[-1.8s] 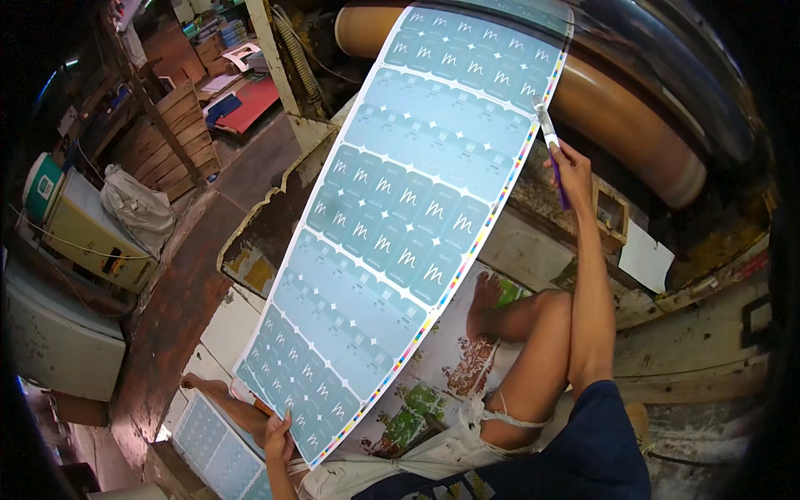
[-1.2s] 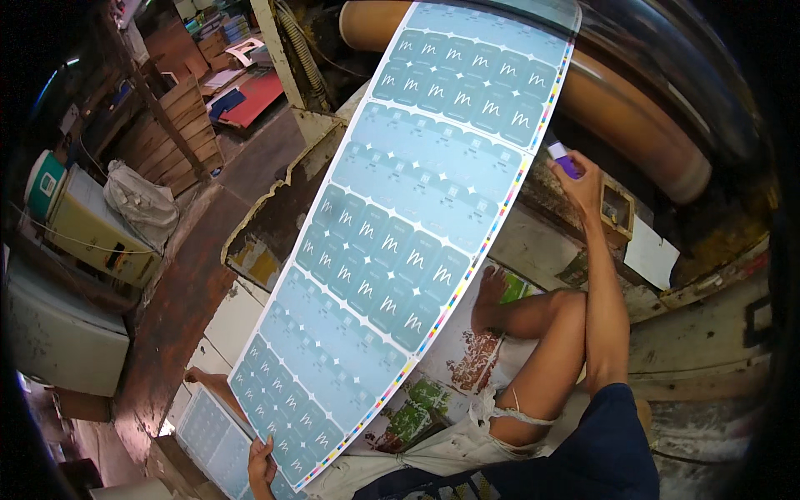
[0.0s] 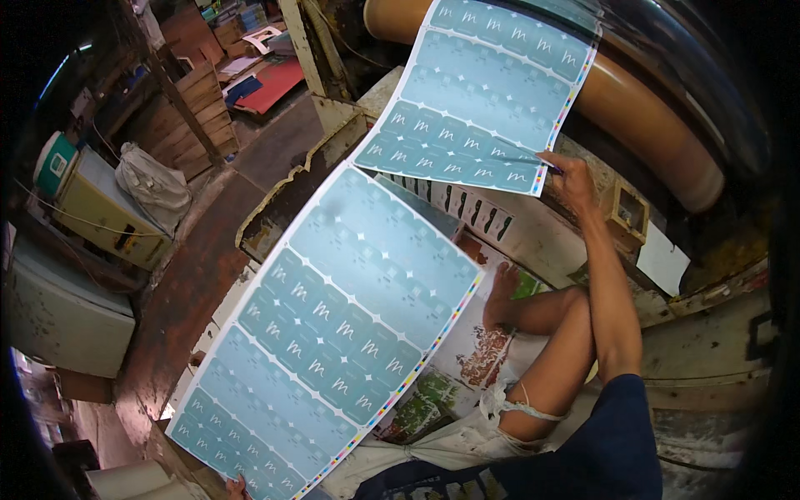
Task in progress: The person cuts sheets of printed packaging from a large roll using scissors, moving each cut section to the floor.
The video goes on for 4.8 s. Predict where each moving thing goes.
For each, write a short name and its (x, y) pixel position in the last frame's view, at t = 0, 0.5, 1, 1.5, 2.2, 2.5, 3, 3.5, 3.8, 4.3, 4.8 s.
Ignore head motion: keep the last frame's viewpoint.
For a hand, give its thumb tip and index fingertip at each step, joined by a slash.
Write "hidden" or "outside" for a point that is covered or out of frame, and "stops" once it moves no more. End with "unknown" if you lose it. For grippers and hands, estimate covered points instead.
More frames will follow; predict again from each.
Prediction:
purple-handled knife: (525, 162) (538, 165) (527, 166) (503, 161) (396, 329) (422, 313) (587, 128) (572, 115) (566, 101) (465, 150) (460, 161)
blue printed packaging sheet: (322, 344) (328, 353) (331, 315) (329, 323) (278, 352) (278, 352) (278, 352) (278, 352) (278, 352) hidden hidden
blue printed packaging sheet: (481, 94) (502, 100) (509, 104) (505, 87) (466, 159) (448, 197) (426, 220) (405, 259) (364, 296) (343, 292) (362, 285)
blue printed packaging sheet: hidden hidden hidden hidden (540, 9) (540, 9) (540, 9) (539, 31) (550, 28) (491, 82) (501, 95)
left hand: (248, 460)/(245, 453) (235, 460)/(234, 452) (259, 411)/(257, 405) (241, 431)/(236, 426) (273, 321)/(316, 299) (321, 355)/(311, 343) (294, 397)/(283, 383) (290, 420)/(278, 413) (252, 435)/(239, 435) (272, 384)/(259, 379) (372, 379)/(336, 349)
right hand: (561, 176)/(542, 154) (567, 181)/(546, 163) (538, 178)/(545, 175) (518, 177)/(524, 168) (441, 326)/(445, 313) (455, 325)/(459, 314) (593, 114)/(585, 118) (593, 125)/(571, 91) (590, 119)/(573, 99) (493, 169)/(474, 159) (472, 180)/(485, 187)

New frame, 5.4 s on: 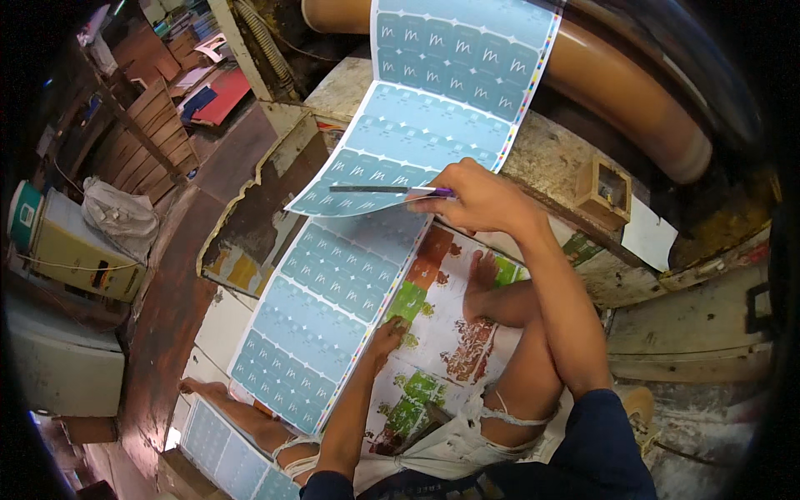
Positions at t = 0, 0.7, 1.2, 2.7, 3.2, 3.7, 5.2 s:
purple-handled knife: (400, 190) (320, 352) (582, 74) (513, 66) (425, 145) (383, 193) (453, 98)
blue printed packaging sheet: (328, 300) (261, 368) (261, 368) (261, 368) hidden hidden hidden
blue printed packaging sheet: (438, 112) (413, 138) (387, 192) (336, 316) (305, 310) (310, 314) (234, 402)
blue printed packaging sheet: hidden hidden outside outside (410, 74) (398, 120) (360, 204)
left hand: (406, 324)/(403, 323) (296, 315)/(301, 302) (290, 416)/(282, 397) (282, 478)/(273, 474) (262, 413)/(258, 407) (317, 419)/(265, 421) (288, 405)/(279, 388)
right hand: (428, 209)/(419, 199) (365, 347)/(360, 331) (587, 73)/(576, 70) (549, 87)/(526, 74) (461, 169)/(450, 162) (412, 215)/(413, 210) (468, 121)/(465, 96)

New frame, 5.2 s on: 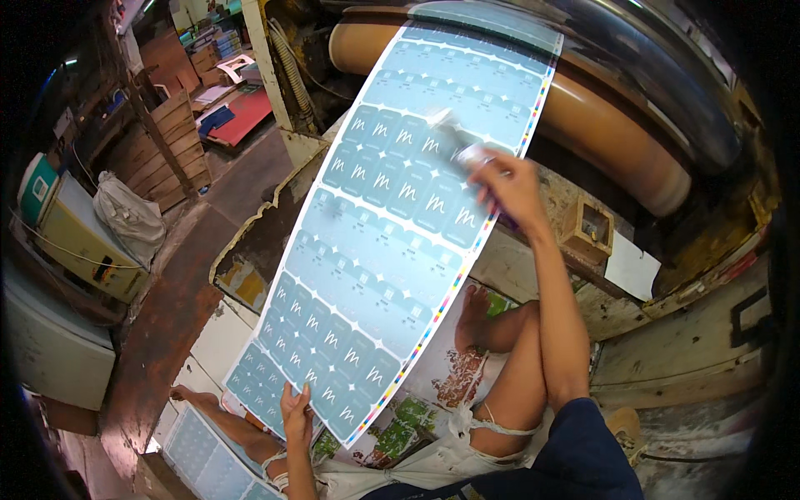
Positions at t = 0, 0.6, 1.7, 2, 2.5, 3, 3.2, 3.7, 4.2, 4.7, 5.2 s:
purple-handled knife: (469, 150) (541, 164) (548, 162) (485, 230) (436, 284) (425, 266) (429, 267) (419, 284) (371, 379) (530, 158) (629, 213)
blue printed packaging sheet: (388, 225) (377, 265) (351, 317) (340, 343) (309, 377) (303, 336) (323, 335) (313, 334) (262, 383) (262, 383) hidden
blue printed packaging sheet: (481, 44) (481, 44) (481, 44) (456, 125) (389, 211) (397, 186) (402, 201) (407, 195) (407, 207) (397, 218) (384, 246)
left hand: (308, 387)/(299, 374) (283, 432)/(274, 416) (253, 471)/(246, 457) (252, 486)/(245, 476) (237, 489)/(231, 485) (249, 421)/(245, 413) (271, 406)/(250, 408) (320, 430)/(269, 408) (337, 352)/(338, 339) (271, 413)/(265, 394) (247, 462)/(237, 439)
right hand: (477, 167)/(476, 149) (544, 161)/(539, 157) (538, 176)/(546, 157) (511, 226)/(494, 207) (460, 292)/(441, 280) (436, 269)/(419, 260) (433, 274)/(426, 265) (416, 292)/(414, 283) (379, 391)/(379, 381) (534, 176)/(518, 171) (634, 222)/(621, 209)

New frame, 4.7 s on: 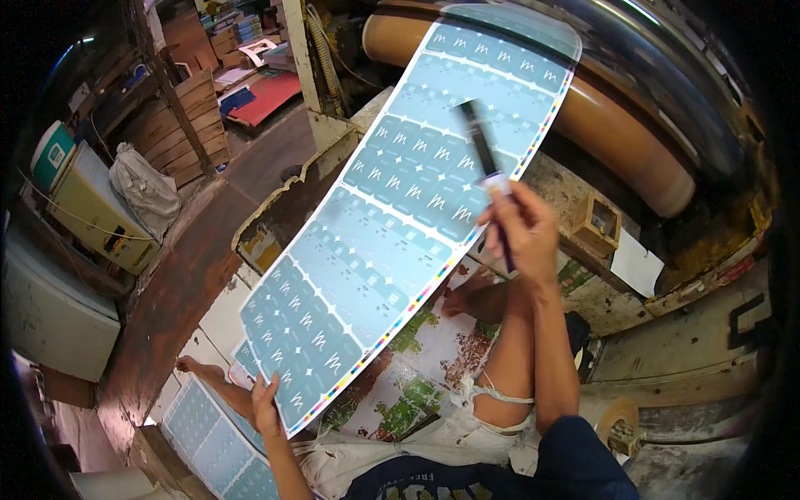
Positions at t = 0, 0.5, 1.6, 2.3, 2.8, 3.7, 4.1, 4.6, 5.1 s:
purple-handled knife: (492, 181) (586, 228) (451, 221) (377, 309) (360, 360) (329, 402) (529, 177) (527, 150) (520, 154)
blue printed packaging sheet: (394, 219) (381, 242) (310, 333) (298, 339) (296, 339) (236, 369) (236, 369) (236, 369) hidden
blue printed packaging sheet: (500, 52) (500, 52) (387, 147) (306, 269) (280, 314) (332, 254) (359, 242) (355, 245) (355, 260)
left hand: (277, 378)/(274, 363) (253, 419)/(246, 400) (237, 474)/(232, 461) (252, 411)/(248, 404) (304, 409)/(276, 399) (322, 360)/(320, 348) (319, 381)/(316, 373) (298, 404)/(297, 398) (282, 428)/(280, 418)
right hand: (493, 196)/(483, 191) (588, 236)/(581, 223) (478, 226)/(455, 210) (405, 322)/(384, 308) (382, 367)/(364, 348) (349, 410)/(339, 396) (523, 174)/(518, 166) (524, 142)/(521, 144) (511, 167)/(519, 157)

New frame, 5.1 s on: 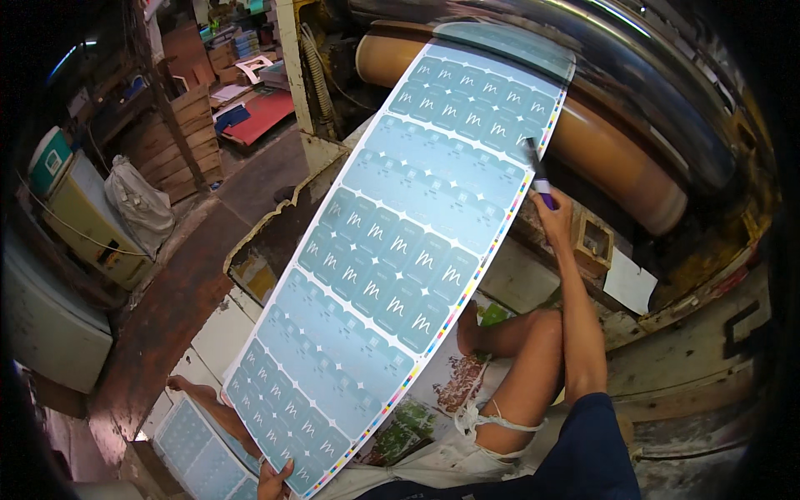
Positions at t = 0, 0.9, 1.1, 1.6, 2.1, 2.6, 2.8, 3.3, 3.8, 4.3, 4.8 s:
purple-handled knife: (540, 179) (507, 182) (463, 237) (446, 258) (426, 262) (415, 275) (401, 290) (361, 373) (552, 197) (543, 210) (563, 210)
blue printed packaging sheet: (369, 287) (337, 320) (307, 371) (316, 348) (321, 340) (316, 346) (307, 350) (275, 395) (275, 395) hidden hidden
blue printed packaging sheet: (478, 100) (489, 81) (452, 196) (445, 231) (435, 234) (439, 238) (433, 241) (420, 240) (397, 267) (381, 287) (373, 304)
left hand: (288, 463)/(285, 453) (248, 493)/(239, 486) (244, 492)/(236, 486) (265, 440)/(259, 434) (278, 418)/(258, 412) (313, 426)/(270, 413) (310, 418)/(274, 407) (332, 368)/(332, 362) (293, 419)/(291, 407) (277, 441)/(275, 427) (271, 460)/(268, 446)
right hand: (531, 192)/(539, 182) (524, 192)/(505, 176) (486, 241)/(479, 236) (460, 273)/(467, 269) (442, 279)/(450, 271) (431, 296)/(446, 284) (417, 308)/(433, 297) (387, 382)/(402, 369) (547, 193)/(542, 190) (545, 205)/(539, 204) (545, 206)/(555, 212)

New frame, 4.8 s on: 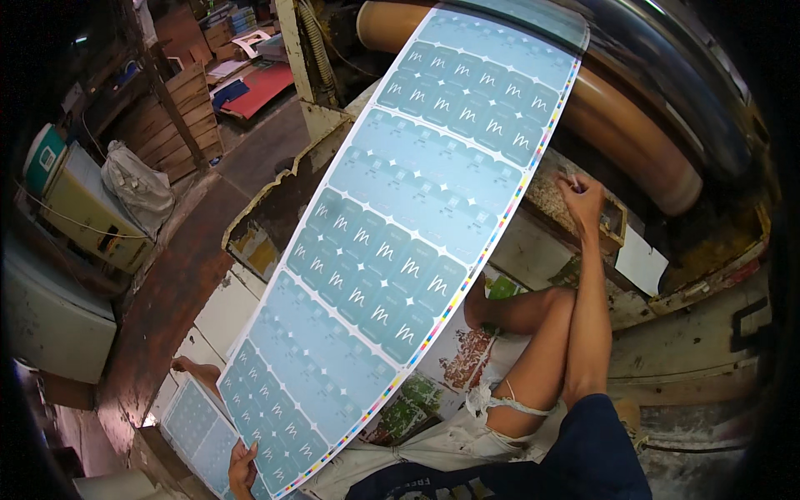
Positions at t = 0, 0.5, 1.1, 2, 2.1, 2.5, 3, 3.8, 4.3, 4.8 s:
purple-handled knife: (571, 180) (508, 173) (456, 209) (387, 264) (381, 276) (363, 329) (379, 284) (528, 197) (517, 170) (498, 195)
blue printed packaging sheet: (365, 281) (344, 319) (310, 328) (309, 326) (306, 327) (260, 369) (260, 369) (260, 369) hidden hidden
blue printed packaging sheet: (481, 85) (478, 100) (440, 160) (413, 193) (427, 182) (435, 175) (403, 215) (363, 271) (365, 284) (325, 326)
blue printed packaging sheet: hidden hidden hidden hidden hidden hidden (491, 49) (491, 49) (469, 104) (473, 131)
left hand: (257, 447)/(254, 432) (244, 469)/(235, 454) (245, 425)/(239, 417) (300, 412)/(274, 404) (302, 413)/(278, 407) (310, 335)/(337, 334) (325, 378)/(325, 371) (281, 431)/(285, 426) (272, 445)/(272, 435) (250, 460)/(245, 456)
right hand: (551, 175)/(562, 183) (529, 191)/(511, 165) (486, 225)/(471, 220) (407, 272)/(426, 269) (400, 289)/(418, 282) (395, 337)/(401, 321) (393, 297)/(399, 296) (530, 191)/(527, 184) (535, 179)/(538, 154) (520, 207)/(502, 184)

